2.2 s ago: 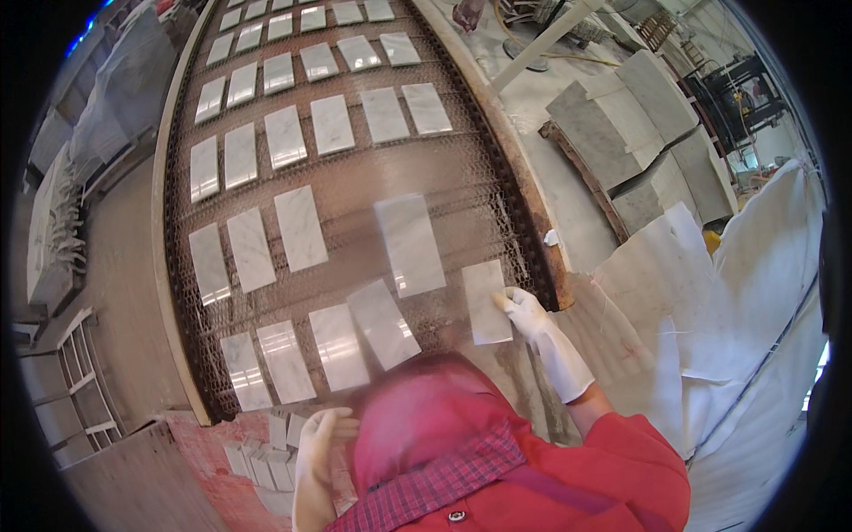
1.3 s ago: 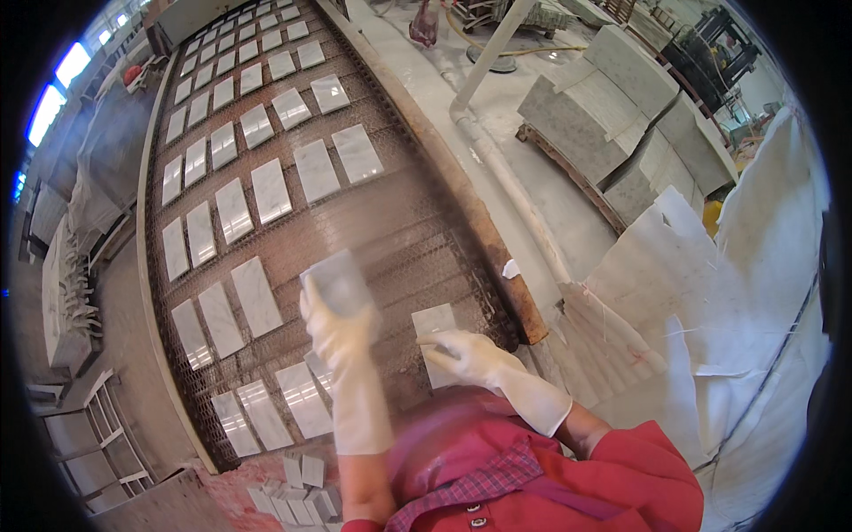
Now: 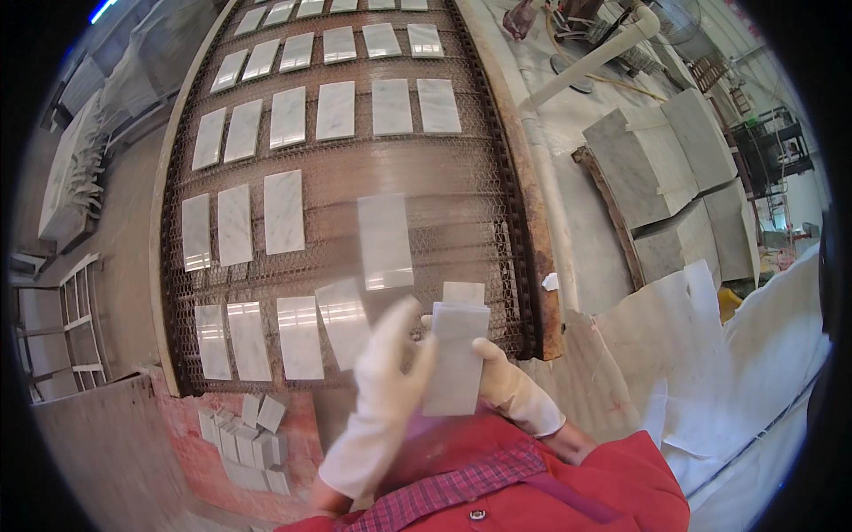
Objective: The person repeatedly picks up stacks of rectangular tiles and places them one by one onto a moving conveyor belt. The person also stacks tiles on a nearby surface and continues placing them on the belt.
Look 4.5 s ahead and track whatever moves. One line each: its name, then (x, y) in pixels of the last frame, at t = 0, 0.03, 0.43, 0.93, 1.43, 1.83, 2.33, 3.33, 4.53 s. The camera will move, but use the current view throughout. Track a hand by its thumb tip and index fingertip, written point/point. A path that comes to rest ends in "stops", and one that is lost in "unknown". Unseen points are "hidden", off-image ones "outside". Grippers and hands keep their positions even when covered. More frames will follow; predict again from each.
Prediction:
stack of white marble tiles: (457, 359) (459, 360) (480, 368) (485, 369) (471, 367) (468, 377) (456, 376) (366, 375) (283, 367)
stack of grey-white marble tiles: (385, 241) (385, 241) (382, 232) (381, 298) (398, 330) stops
left hand: (436, 344)/(412, 300) (423, 322)/(396, 280) (406, 253)/(370, 206) (395, 320)/(345, 264) (407, 340)/(377, 311) (370, 320)/(345, 291) (372, 340)/(344, 311) (356, 398)/(358, 357) (284, 397)/(274, 366)
right hand: (471, 340)/(429, 324) (478, 342)/(431, 325) (509, 354)/(453, 332) (513, 353)/(458, 343) (497, 350)/(446, 336) (494, 359)/(440, 351) (474, 355)/(430, 346) (355, 394)/(351, 350) (314, 284)/(321, 272)

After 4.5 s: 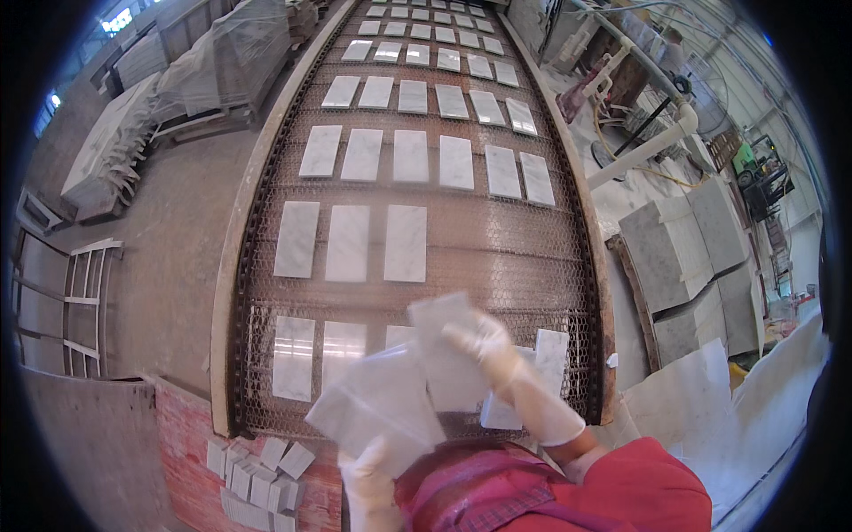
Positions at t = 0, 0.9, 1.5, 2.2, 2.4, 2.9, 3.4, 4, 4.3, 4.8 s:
stack of white marble tiles: (377, 410) (395, 420) (433, 409) (417, 439) (445, 413) (441, 442) (463, 446) (465, 456) (435, 455) (328, 438)
white marble tile: (450, 348) (459, 238) stops
white marble tile: hidden hidden (445, 386) (506, 238) stops
white marble tile: hidden hidden hidden hidden (448, 388) (544, 245) stops
left hand: (381, 441)/(360, 408) (385, 451)/(393, 419) (426, 441)/(407, 400) (410, 459)/(397, 433) (431, 443)/(415, 413) (436, 448)/(423, 425) (453, 452)/(441, 432) (458, 460)/(445, 443) (429, 455)/(418, 444) (322, 433)/(305, 424)
right hand: (447, 326)/(443, 316) (427, 418)/(422, 408) (472, 376)/(464, 370) (513, 276)/(515, 275) (479, 409)/(465, 398) (544, 255)/(547, 252) (528, 333)/(543, 304) (515, 341)/(531, 306) (513, 342)/(529, 304) (553, 351)/(562, 325)

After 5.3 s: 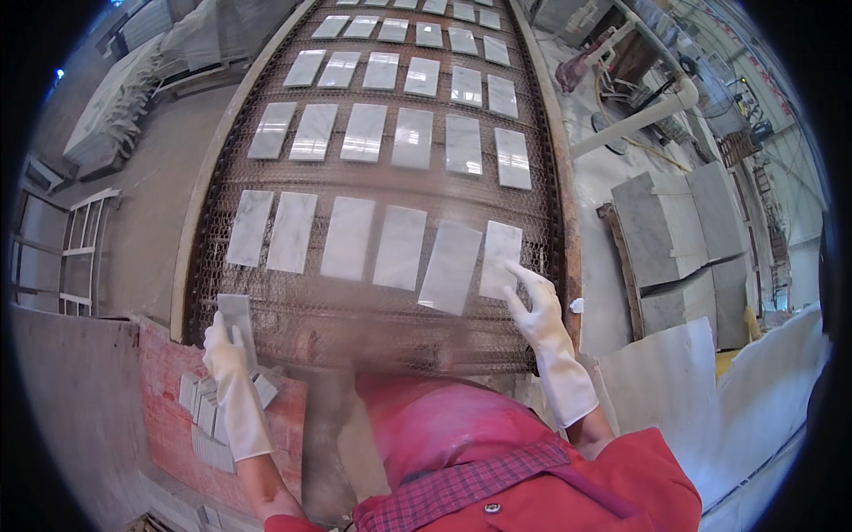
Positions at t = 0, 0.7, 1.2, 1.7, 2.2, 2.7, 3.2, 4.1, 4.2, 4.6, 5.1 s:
stack of grey-white marble tiles: (450, 267) (451, 259) (448, 257) (438, 336) (411, 339) (345, 339) (346, 340) (403, 360) (411, 360) (429, 342) (434, 334)
pale grey marble tile: hidden hidden hidden hidden (443, 336) (457, 267) (445, 243) stops
pale grey marble tile: hidden hidden hidden hidden hidden hidden hidden (374, 353) (357, 348) (337, 361) (381, 350)
left hand: (233, 329)/(217, 313) (454, 298)/(437, 255) (459, 282)/(432, 233) (449, 359)/(412, 311) (428, 363)/(378, 320) (371, 358)/(319, 329) (367, 361)/(323, 329) (395, 371)/(359, 339) (378, 362)/(340, 335) (352, 373)/(317, 349) (398, 372)/(372, 345)
right hand: (506, 291)/(512, 264) (473, 264)/(505, 231) (480, 261)/(505, 229) (447, 329)/(430, 308) (425, 336)/(414, 325) (448, 260)/(452, 248) (468, 250)/(482, 229) (406, 348)/(389, 345) (408, 344)/(393, 340) (438, 333)/(451, 305) (368, 354)/(364, 317)

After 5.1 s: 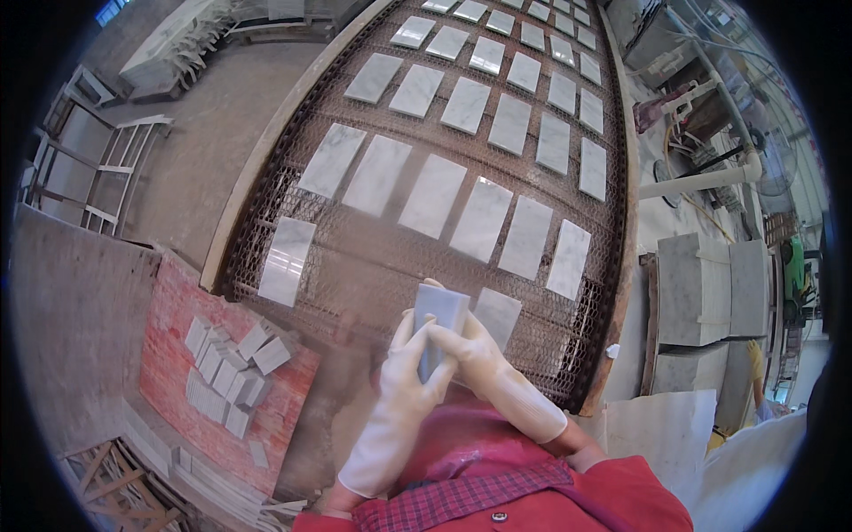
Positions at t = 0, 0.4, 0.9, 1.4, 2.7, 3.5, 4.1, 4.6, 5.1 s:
stack of grey-white marble tiles: (494, 323) (494, 323) (494, 323) (494, 323) (492, 330) (494, 317) (523, 335) (564, 364) (515, 342)
pale grey marble tile: (437, 330) (362, 299) (347, 281) (348, 284) (341, 281) (352, 285) stops
pale grey marble tile: hidden (465, 327) (404, 329) (389, 308) (410, 308) stops
pale grey marble tile: hidden hidden hidden hidden hidden hidden (615, 375) (540, 353) (519, 342)
left hand: (454, 356)/(435, 320) (388, 317)/(360, 285) (350, 297)/(332, 263) (307, 287)/(292, 252) (343, 310)/(342, 280) (492, 342)/(492, 300) (502, 359)/(496, 317) (458, 324)/(449, 289) (454, 332)/(453, 294)
right hand: (432, 327)/(430, 290) (467, 319)/(456, 276) (411, 299)/(414, 288) (404, 277)/(413, 262) (490, 321)/(503, 298) (522, 338)/(527, 323) (514, 327)/(479, 327) (543, 341)/(541, 314) (496, 314)/(498, 306)

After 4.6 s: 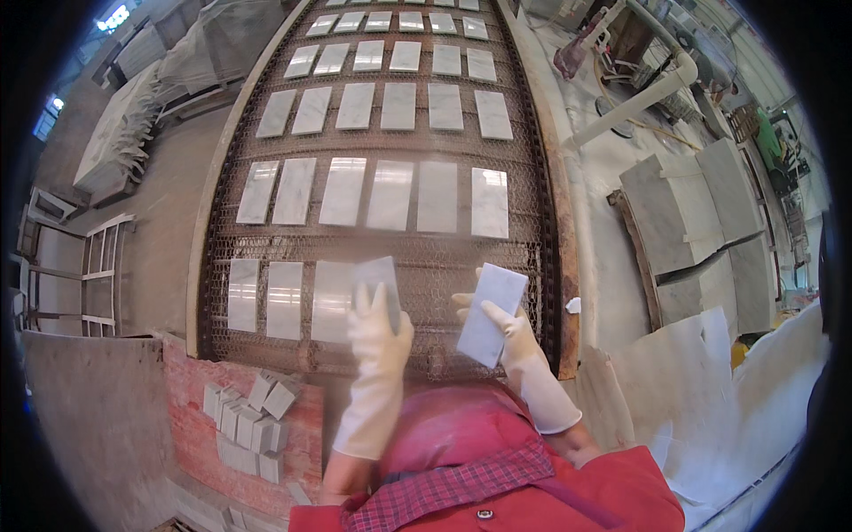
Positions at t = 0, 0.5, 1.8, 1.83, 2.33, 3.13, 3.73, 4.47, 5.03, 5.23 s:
stack of grey-white marble tiles: (491, 314) (445, 309) (428, 419) (428, 419) (428, 419) hidden hidden hidden hidden hidden
pale grey marble tile: (378, 295) (398, 299) (348, 443) (348, 443) (348, 443) hidden hidden hidden hidden hidden
left hand: (400, 311)/(378, 280) (407, 321)/(393, 285) outside/(369, 527) outside outside outside outside outside outside outside
right hand: (483, 301)/(480, 276) (438, 290)/(443, 284) (376, 503)/(352, 485) (372, 516)/(347, 499) outside outside outside outside outside outside

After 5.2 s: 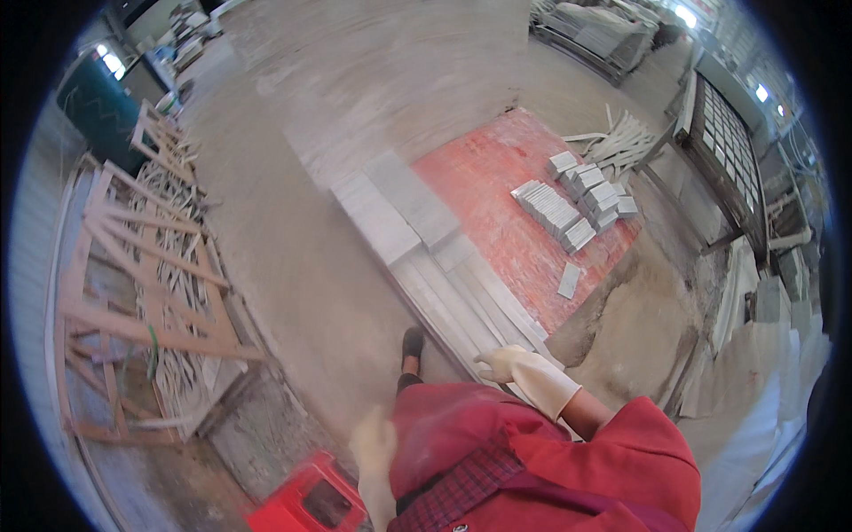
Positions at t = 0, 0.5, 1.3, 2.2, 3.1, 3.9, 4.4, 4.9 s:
small bunch of grey tiles: hidden hidden (461, 265) (444, 234) stops
left hand: (386, 422)/(377, 407) (366, 346)/(364, 331) (397, 277)/(394, 247) (394, 271)/(393, 248) stops
right hand: (480, 378)/(474, 361) (452, 312)/(457, 309) (473, 263)/(480, 270) (460, 237)/(455, 213) (457, 239)/(440, 227) (461, 253)/(437, 232) (461, 249)/(438, 226) (449, 226)/(450, 210)

